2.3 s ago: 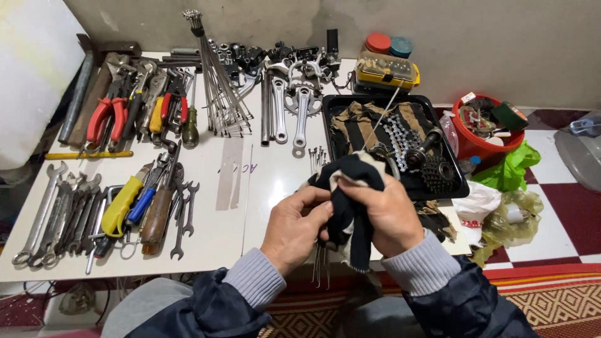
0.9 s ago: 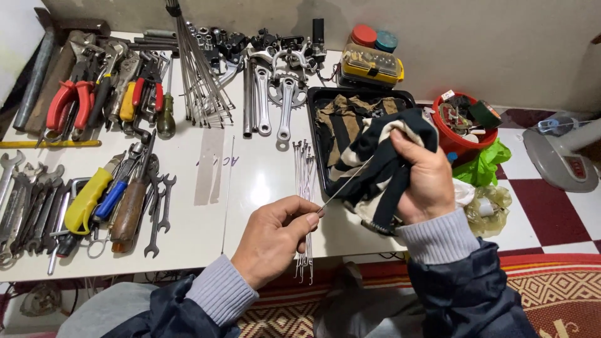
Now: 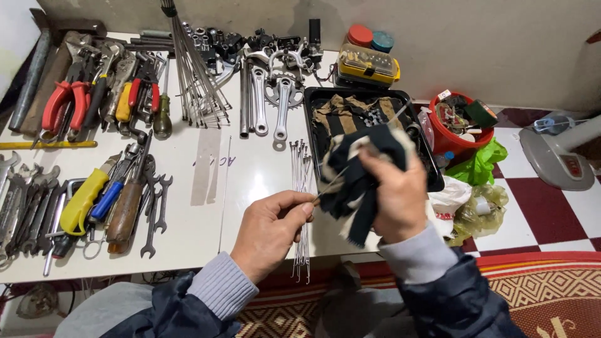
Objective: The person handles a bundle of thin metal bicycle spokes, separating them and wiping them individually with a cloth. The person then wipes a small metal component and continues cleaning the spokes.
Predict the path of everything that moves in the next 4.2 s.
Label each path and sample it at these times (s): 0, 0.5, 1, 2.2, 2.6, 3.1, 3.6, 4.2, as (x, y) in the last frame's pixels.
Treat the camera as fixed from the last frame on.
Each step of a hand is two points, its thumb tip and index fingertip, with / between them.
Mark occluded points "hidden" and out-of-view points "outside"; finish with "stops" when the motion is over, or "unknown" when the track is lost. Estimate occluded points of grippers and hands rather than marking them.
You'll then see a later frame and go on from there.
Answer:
thin metal bicycle spoke: (362, 152) (355, 169) (342, 165) (327, 183) (330, 166) (325, 164) (330, 156) (287, 215)
left hand: (307, 206)/(316, 200) (305, 207)/(313, 200) (293, 198)/(294, 206) (277, 200)/(267, 211) (283, 203)/(280, 215) (287, 208)/(287, 220) (301, 199)/(299, 209) (300, 217)/(306, 226)
right hand: (358, 149)/(371, 134) (396, 127)/(400, 122) (380, 153)/(389, 141) (377, 158)/(383, 145) (395, 141)/(397, 131) (331, 166)/(332, 159) (290, 196)/(297, 183) (322, 177)/(300, 170)

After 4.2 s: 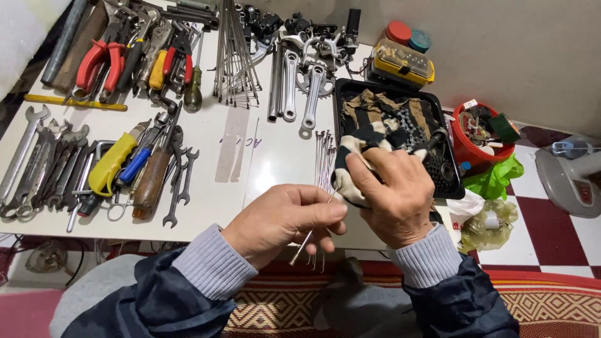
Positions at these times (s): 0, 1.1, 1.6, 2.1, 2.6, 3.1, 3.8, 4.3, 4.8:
thin metal bicycle spoke: (329, 202) (376, 163) (383, 136) (380, 154) (381, 166) (383, 169) (392, 168) (394, 155) (388, 158)
left hand: (345, 206)/(344, 216) (330, 194)/(340, 204) (330, 183)/(333, 182) (328, 191)/(331, 190) (333, 200)/(337, 201) (323, 201)/(328, 205) (329, 203)/(335, 212) (333, 197)/(341, 203) (338, 199)/(348, 204)
right hand: (365, 170)/(345, 160) (418, 125)/(422, 120) (352, 154)/(362, 150) (398, 137)/(404, 132) (429, 132)/(434, 127) (447, 132)/(451, 128) (468, 128)/(455, 116) (462, 133)/(447, 117) (403, 141)/(404, 122)

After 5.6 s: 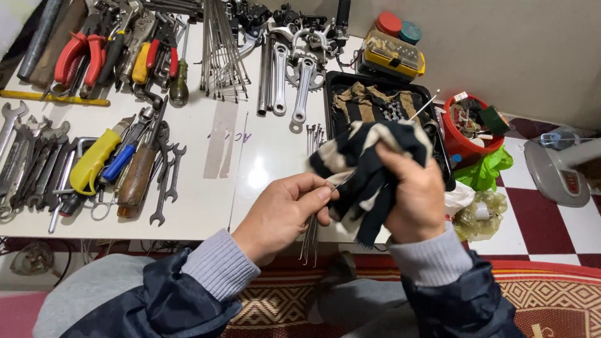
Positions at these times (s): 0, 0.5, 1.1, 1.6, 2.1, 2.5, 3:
thin metal bicycle spoke: (383, 144) (372, 147) (364, 167) (371, 150) (366, 139) (368, 168) (222, 168)
left hand: (326, 190)/(335, 192) (320, 193)/(326, 198) (313, 197)/(319, 199) (316, 186)/(320, 186) (321, 192)/(330, 196) (331, 208)/(336, 211) (245, 181)/(248, 180)
right hand: (380, 144)/(385, 126) (379, 148)/(378, 132) (419, 124)/(410, 111) (390, 134)/(376, 125) (355, 155)/(351, 140) (410, 122)/(408, 110) (392, 148)/(389, 133)

